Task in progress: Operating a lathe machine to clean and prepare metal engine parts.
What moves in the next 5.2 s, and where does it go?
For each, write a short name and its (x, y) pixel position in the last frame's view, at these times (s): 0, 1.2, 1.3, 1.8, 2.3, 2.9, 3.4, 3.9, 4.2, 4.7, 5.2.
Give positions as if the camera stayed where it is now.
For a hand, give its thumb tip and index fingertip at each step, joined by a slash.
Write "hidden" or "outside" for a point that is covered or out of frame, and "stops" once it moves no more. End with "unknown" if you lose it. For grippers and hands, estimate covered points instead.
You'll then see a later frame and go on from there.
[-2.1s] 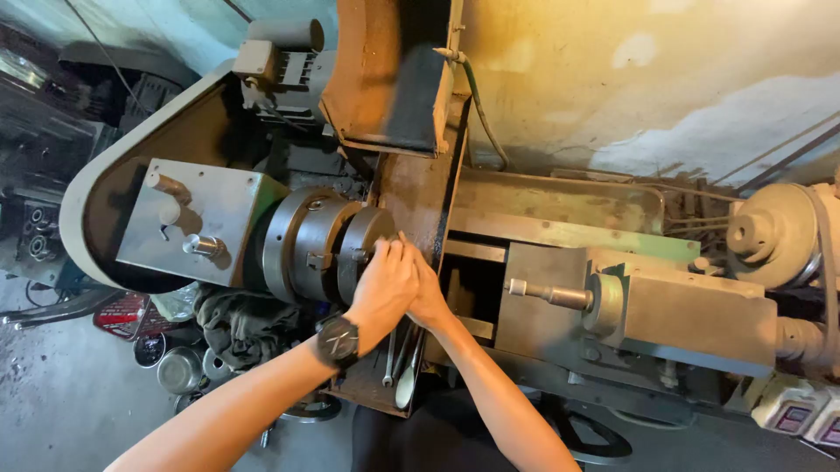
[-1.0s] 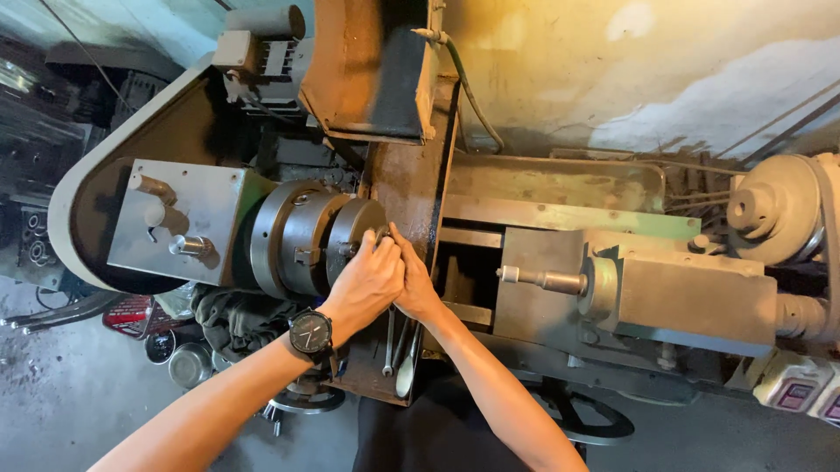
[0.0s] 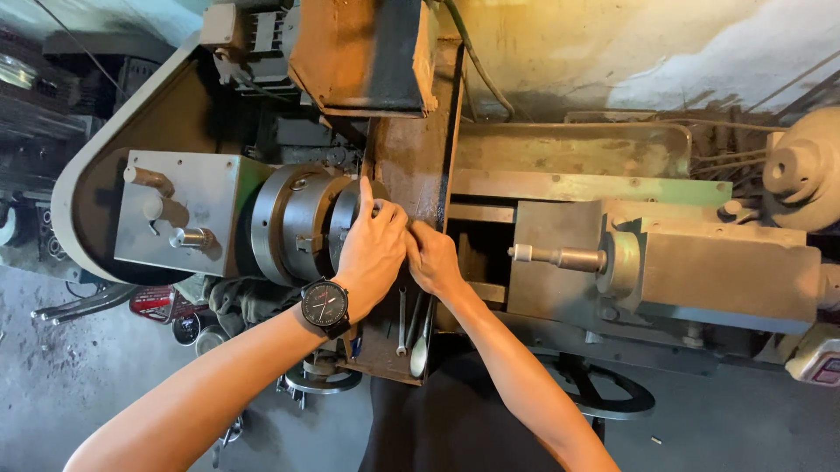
round steel lathe chuck: (299, 226) (325, 212) (329, 206) (338, 209) (338, 208) (308, 199) (329, 214) (325, 200) (325, 196) (303, 201) (313, 192)
small silver wrench: (402, 323) (406, 330) (404, 304) (428, 257) (406, 233) (428, 243) (412, 236) (410, 240) (420, 236) (423, 235) (408, 239)
left hand: (392, 247)/(389, 223) (309, 153)/(287, 135) (311, 150)/(286, 138) (311, 154)/(290, 141) (313, 153)/(292, 141) (288, 196)/(260, 168) (310, 162)/(285, 140) (299, 163)/(280, 145) (300, 165)/(280, 145) (290, 218)/(253, 191) (296, 181)/(267, 155)
right hand: (404, 232)/(410, 236) (395, 296)/(416, 275) (391, 315)/(397, 302) (425, 274)/(438, 238) (413, 260)/(413, 216) (421, 253)/(425, 231) (419, 262)/(419, 226) (407, 259)/(420, 225) (411, 252)/(417, 243) (424, 252)/(426, 231) (404, 257)/(417, 232)

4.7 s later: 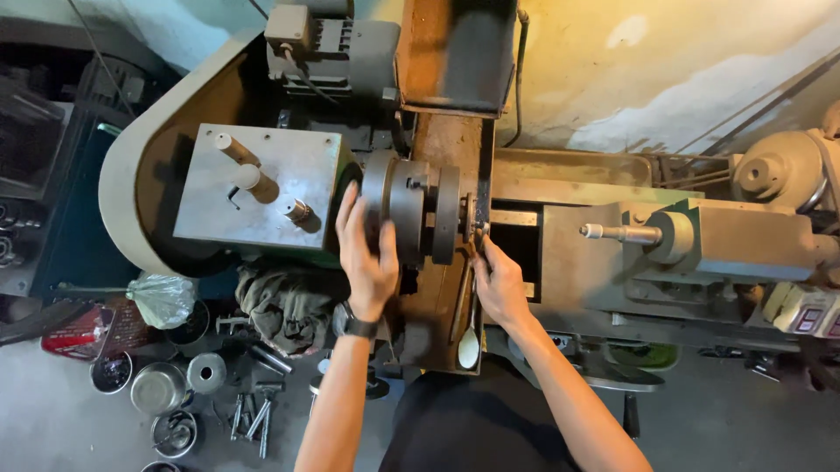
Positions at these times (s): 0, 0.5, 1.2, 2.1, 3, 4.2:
round steel lathe chuck: (398, 207) (397, 202) (399, 203) (348, 218) (369, 199) (332, 252)
small silver wrench: (480, 240) (470, 244) (468, 250) (478, 329) stops
dark steel rod: (458, 305) (458, 305) (458, 305) (509, 302) (538, 280) (484, 161)
left hand: (387, 223)/(358, 198) (385, 191)/(358, 168) (388, 193)/(360, 172) (360, 154)/(332, 159) (348, 191)/(324, 180) (341, 184)/(316, 191)
right hand: (476, 257)/(476, 239) (463, 262)/(470, 240) (461, 270)/(471, 261) (474, 303)/(470, 302) (493, 282)/(485, 281) (447, 153)/(447, 159)

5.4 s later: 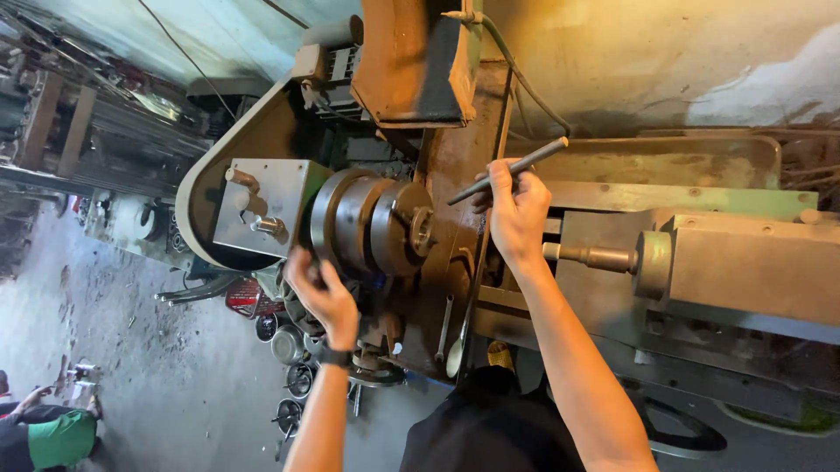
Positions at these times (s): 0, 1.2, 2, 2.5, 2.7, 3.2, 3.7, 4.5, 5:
round steel lathe chuck: (352, 219) (358, 239) (350, 228) (337, 233) (343, 237) (360, 232) (353, 213) (340, 216) (381, 201)
dark steel rod: (508, 170) (413, 156) (463, 142) (454, 142) (433, 152) (416, 154) (478, 128) (450, 260) (462, 304)
left hand: (326, 263)/(300, 251) (355, 183)/(340, 184) (328, 247)/(312, 237) (305, 238)/(288, 223) (337, 185)/(328, 173) (362, 170)/(346, 175) (329, 201)/(321, 191) (314, 182)/(306, 169) (361, 151)/(346, 156)
right hand: (497, 163)/(487, 171) (401, 164)/(411, 172) (449, 134)/(451, 151) (442, 134)/(451, 153) (422, 142)/(429, 153) (408, 149)/(415, 154) (466, 115)/(477, 142) (458, 263)/(452, 256) (473, 285)/(478, 275)

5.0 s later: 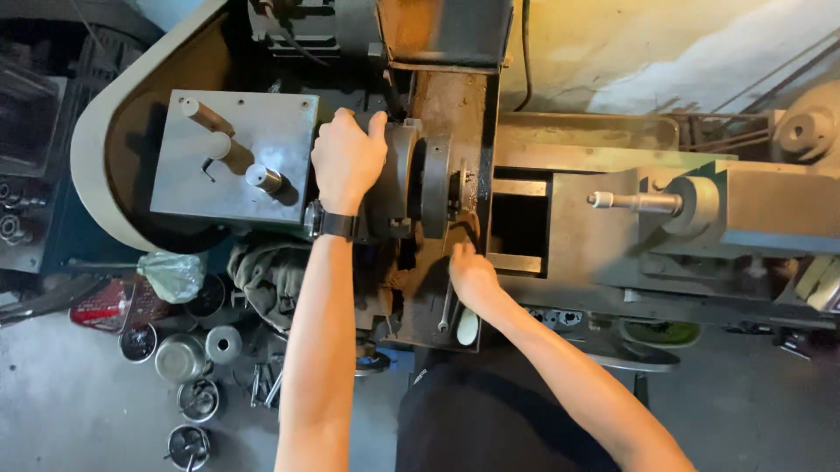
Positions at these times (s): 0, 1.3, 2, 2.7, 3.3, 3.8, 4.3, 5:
round steel lathe chuck: (390, 177) (395, 183) (391, 178) (391, 179) (376, 188) (392, 184) (384, 182) (395, 189)
small silver wrench: (445, 309) (450, 306) (467, 219) (468, 217) (477, 219) stops
left hand: (381, 115)/(350, 119) (388, 125)/(355, 127) (386, 126)/(353, 135) (382, 125)/(353, 131) (368, 179)/(330, 146) (378, 144)/(352, 128) (370, 145)/(345, 128) (381, 145)/(355, 134)
right hand: (454, 271)/(458, 260) (448, 276)/(461, 267) (475, 217)/(475, 202) (476, 214)/(478, 202) (485, 215)/(484, 203) (477, 214)/(476, 201) (485, 212)/(481, 204) (482, 221)/(482, 208)

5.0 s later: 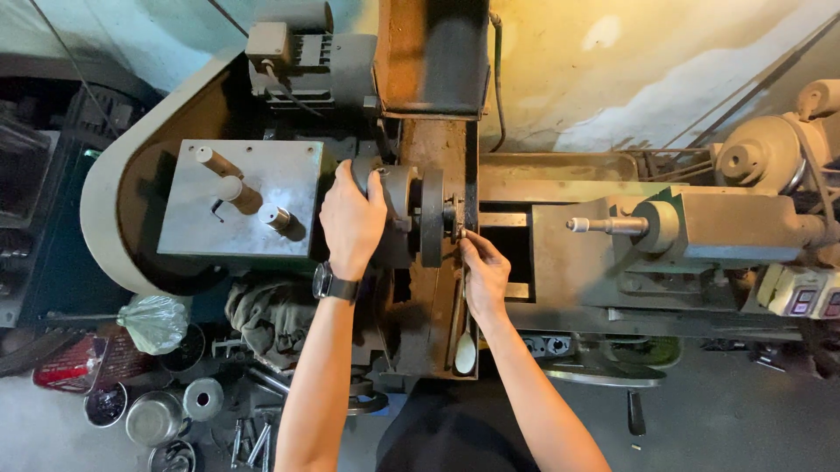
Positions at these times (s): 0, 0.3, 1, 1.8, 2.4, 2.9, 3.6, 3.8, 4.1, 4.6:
round steel lathe chuck: (391, 212) (392, 210) (386, 212) (318, 227) stops
small silver wrench: (463, 243) (463, 241) (461, 273) (397, 334) stops
grey-green rag: (268, 319) (268, 319) (268, 319) (258, 299) (262, 421) (260, 337) (235, 300) (245, 307) (239, 298) (227, 282)
left hand: (374, 173)/(347, 162) (374, 179)/(348, 164) (371, 176)/(343, 164) (265, 310)/(262, 317) (236, 431)/(228, 393) (290, 415)/(297, 374) (247, 297)/(212, 301) (284, 311)/(245, 301) (345, 356)/(340, 350) (622, 455)/(618, 418)
right hand: (467, 244)/(466, 232) (463, 244)/(459, 232) (464, 265)/(463, 255) (379, 340)/(376, 328) (231, 414)/(211, 376) (289, 332)/(285, 312) (378, 381)/(359, 371) (471, 354)/(461, 350) (526, 333)/(525, 320) (688, 307)/(753, 284)

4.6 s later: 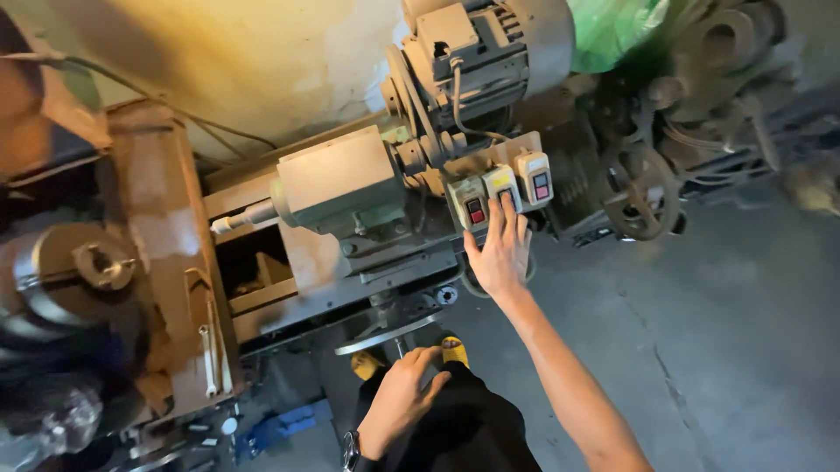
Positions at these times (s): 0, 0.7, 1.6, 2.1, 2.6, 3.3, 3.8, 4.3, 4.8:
small silver wrench: (207, 361) (207, 361) (207, 361) (207, 361) (207, 361) (207, 361) (233, 326) (196, 347) (243, 354)
curved brown sandpaper strip: hidden hidden (382, 277) (334, 322) (338, 307) (321, 341) (305, 331) (272, 315) (298, 346)
short grey sandpaper strip: hidden hidden (437, 293) (413, 218) hidden hidden hidden hidden hidden
left hand: (446, 377)/(439, 348) (414, 369)/(406, 354) (394, 290)/(401, 277) (345, 349)/(342, 329) (357, 356)/(331, 331) (249, 348)/(250, 346) (268, 342)/(264, 349) (227, 362)/(225, 372) (251, 372)/(249, 381)
right hand: (467, 236)/(494, 199) (408, 228)/(405, 212) (441, 299)/(435, 290) (407, 225)/(421, 228) (342, 297)/(341, 300) (300, 314)/(303, 310) (293, 312)/(297, 304) (273, 326)/(272, 316) (288, 315)/(285, 307)

